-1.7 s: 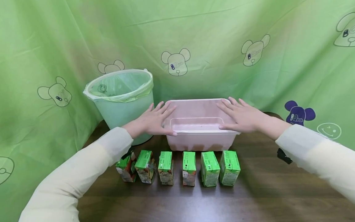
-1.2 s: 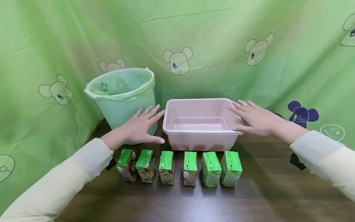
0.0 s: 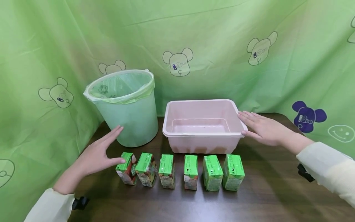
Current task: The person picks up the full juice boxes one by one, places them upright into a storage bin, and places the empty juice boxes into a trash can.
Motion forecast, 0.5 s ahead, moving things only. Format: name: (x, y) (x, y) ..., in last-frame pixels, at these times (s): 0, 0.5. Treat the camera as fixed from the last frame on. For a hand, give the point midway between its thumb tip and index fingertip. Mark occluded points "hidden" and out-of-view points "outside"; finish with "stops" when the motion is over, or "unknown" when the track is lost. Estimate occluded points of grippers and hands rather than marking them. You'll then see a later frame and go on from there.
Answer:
left hand: (134, 143) (133, 158)

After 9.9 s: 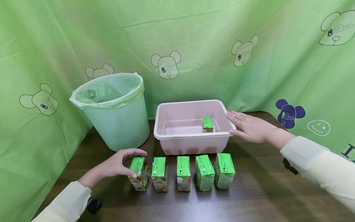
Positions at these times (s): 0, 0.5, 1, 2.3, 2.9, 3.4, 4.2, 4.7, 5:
juice box with green top and yellow fruit print: (139, 174) (138, 174) (138, 174) (131, 145) (149, 126) (172, 114) (193, 117) (194, 120) (194, 121)
left hand: (152, 163) (153, 169) (154, 168) (145, 134) (163, 114) (187, 103) (209, 108) (210, 112) (210, 115)

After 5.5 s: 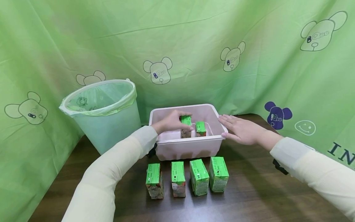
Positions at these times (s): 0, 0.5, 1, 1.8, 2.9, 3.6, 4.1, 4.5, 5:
left hand: (202, 121) (203, 124) (205, 127) (204, 129) (200, 121) (183, 122) (169, 132) (164, 149) (164, 167)

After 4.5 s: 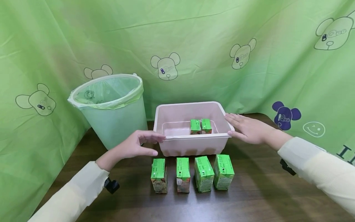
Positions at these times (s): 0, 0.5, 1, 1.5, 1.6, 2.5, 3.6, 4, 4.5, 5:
juice box with green top and orange fruit print: (159, 176) (159, 176) (159, 176) (159, 175) (159, 175) (158, 172) (160, 142) (165, 128) (174, 115) (180, 116)
left hand: (171, 145) (170, 163) (170, 169) (173, 170) (173, 170) (173, 165) (171, 133) (176, 117) (186, 105) (193, 107)

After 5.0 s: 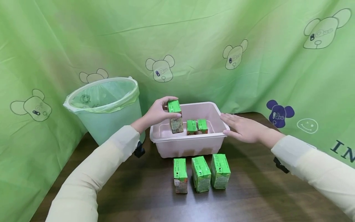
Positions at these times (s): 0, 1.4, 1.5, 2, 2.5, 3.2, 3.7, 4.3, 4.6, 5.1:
juice box with green top and orange fruit print: (175, 117) (179, 126) stops
left hand: (188, 107) (193, 120) (193, 120) (195, 123) (196, 125) (195, 128) (195, 127) (193, 123) (193, 119) (186, 113)

